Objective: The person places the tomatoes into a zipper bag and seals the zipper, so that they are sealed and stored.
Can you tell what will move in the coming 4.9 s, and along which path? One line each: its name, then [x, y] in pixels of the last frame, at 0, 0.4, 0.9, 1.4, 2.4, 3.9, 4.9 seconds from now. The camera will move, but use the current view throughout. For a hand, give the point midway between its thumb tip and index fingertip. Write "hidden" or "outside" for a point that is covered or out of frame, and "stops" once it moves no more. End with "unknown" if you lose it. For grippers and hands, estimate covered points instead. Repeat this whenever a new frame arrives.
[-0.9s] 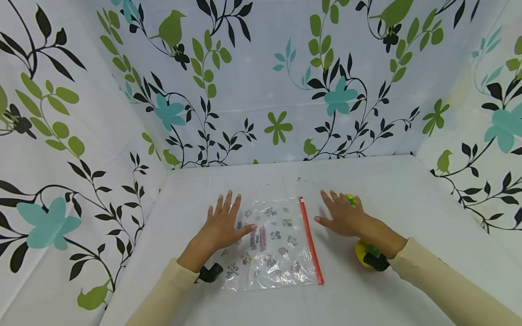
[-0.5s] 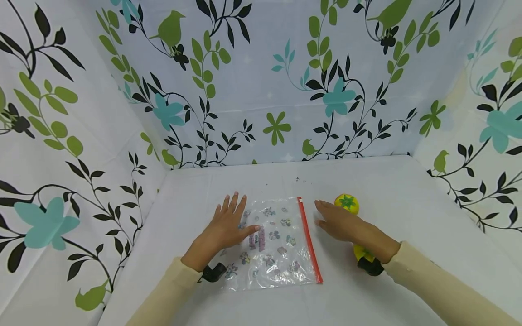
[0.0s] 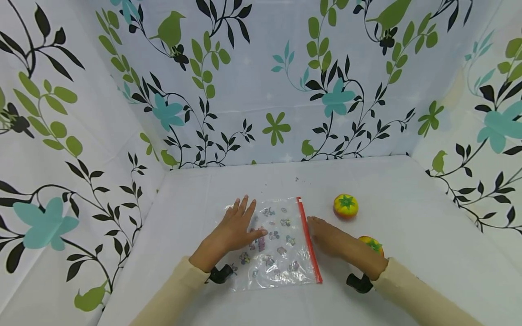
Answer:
clear zipper bag with red seal: [268, 244] [268, 244] [265, 243] [264, 243] [260, 241] stops
left hand: [256, 216] [266, 227] [269, 238] [274, 237] [284, 225] [250, 236] [251, 237]
right hand: [305, 229] [305, 237] [304, 238] [302, 241] [299, 241] [299, 240] [310, 223]

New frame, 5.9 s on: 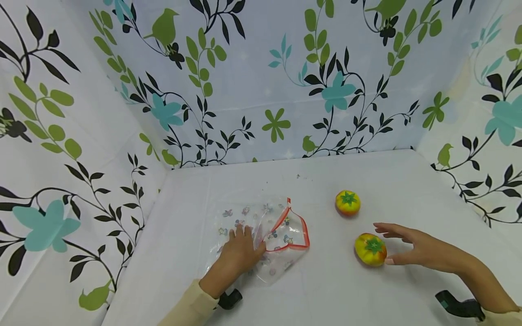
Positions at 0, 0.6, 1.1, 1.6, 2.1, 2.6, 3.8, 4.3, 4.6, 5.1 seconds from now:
yellow-red toy tomato: [370, 250] [370, 250] [368, 249] [361, 245] [336, 232] [306, 232] [279, 226] [275, 224] [271, 223] [268, 221]
right hand: [375, 239] [370, 248] [368, 247] [361, 244] [336, 232] [307, 231] [284, 231] [282, 231] [278, 230] [274, 231]

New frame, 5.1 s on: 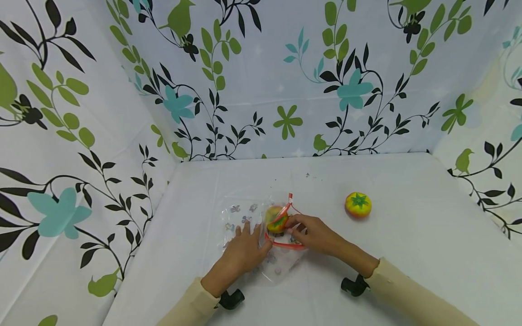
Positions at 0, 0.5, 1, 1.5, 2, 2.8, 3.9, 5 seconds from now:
yellow-red toy tomato: [277, 219] [272, 214] [271, 208] stops
yellow-red toy tomato: [358, 206] [358, 206] [358, 206] [358, 206] [358, 206] [358, 206] [357, 205] [327, 217]
right hand: [282, 230] [279, 229] [278, 228] [279, 227] [304, 208] [362, 196] [357, 205] [327, 218]

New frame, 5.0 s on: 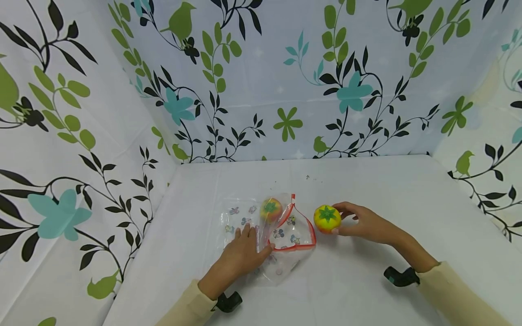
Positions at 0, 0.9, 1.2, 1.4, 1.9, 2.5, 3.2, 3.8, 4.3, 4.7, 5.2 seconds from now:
clear zipper bag with red seal: [262, 240] [263, 240] [263, 241] [262, 241] [262, 241] [262, 241] [263, 240] [260, 243] [266, 253] [273, 262] [272, 264]
yellow-red toy tomato: [271, 210] [271, 210] [271, 210] [271, 210] [271, 210] [271, 210] [271, 210] [271, 210] [269, 217] [261, 227] [257, 234]
yellow-red toy tomato: [327, 219] [302, 229] [299, 229] [297, 229] [289, 228] [284, 231] [286, 230] [286, 230] [290, 231] [288, 228] [285, 226]
left hand: [259, 237] [259, 238] [259, 238] [259, 237] [260, 236] [258, 234] [254, 225] [279, 191] [273, 198] [256, 203] [248, 210]
right hand: [327, 220] [303, 230] [299, 229] [298, 229] [297, 234] [297, 235] [311, 241] [294, 271] [307, 265] [320, 257] [324, 252]

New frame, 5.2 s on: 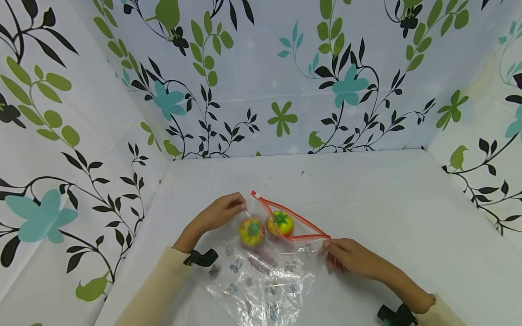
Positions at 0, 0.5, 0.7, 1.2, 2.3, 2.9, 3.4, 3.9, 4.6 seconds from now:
clear zipper bag with red seal: [267, 263] [271, 266] [273, 269] [277, 274] [275, 274] [276, 273] [282, 271] stops
yellow-red toy tomato: [251, 233] [252, 236] [255, 242] [254, 249] [252, 248] [254, 247] stops
yellow-red toy tomato: [280, 225] [278, 220] [279, 223] [281, 238] [282, 244] [285, 246] stops
left hand: [242, 208] [237, 214] [237, 222] [240, 226] [236, 228] [232, 227] [234, 227] [234, 232] [234, 216]
right hand: [319, 250] [322, 241] [324, 236] [322, 237] [321, 235] [320, 235] [323, 226] stops

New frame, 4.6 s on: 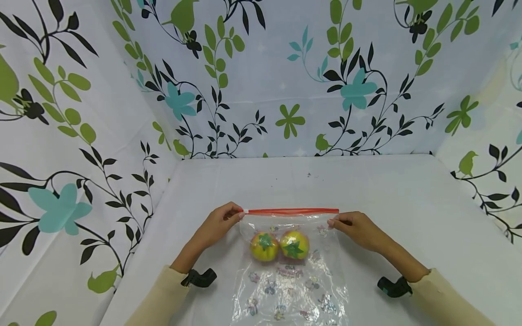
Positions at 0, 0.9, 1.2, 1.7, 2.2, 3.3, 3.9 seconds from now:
clear zipper bag with red seal: [290, 271] [291, 273] [291, 273] [293, 273] [293, 274] [284, 270] [277, 268]
yellow-red toy tomato: [264, 246] [266, 247] [266, 247] [266, 247] [268, 249] [261, 245] [255, 242]
yellow-red toy tomato: [294, 245] [296, 246] [296, 246] [296, 246] [298, 248] [290, 242] [285, 241]
left hand: [241, 215] [241, 213] [242, 213] [243, 214] [242, 217] [233, 212] [228, 210]
right hand: [325, 227] [277, 209] [251, 213] [244, 215] [244, 218] [285, 212] [316, 207]

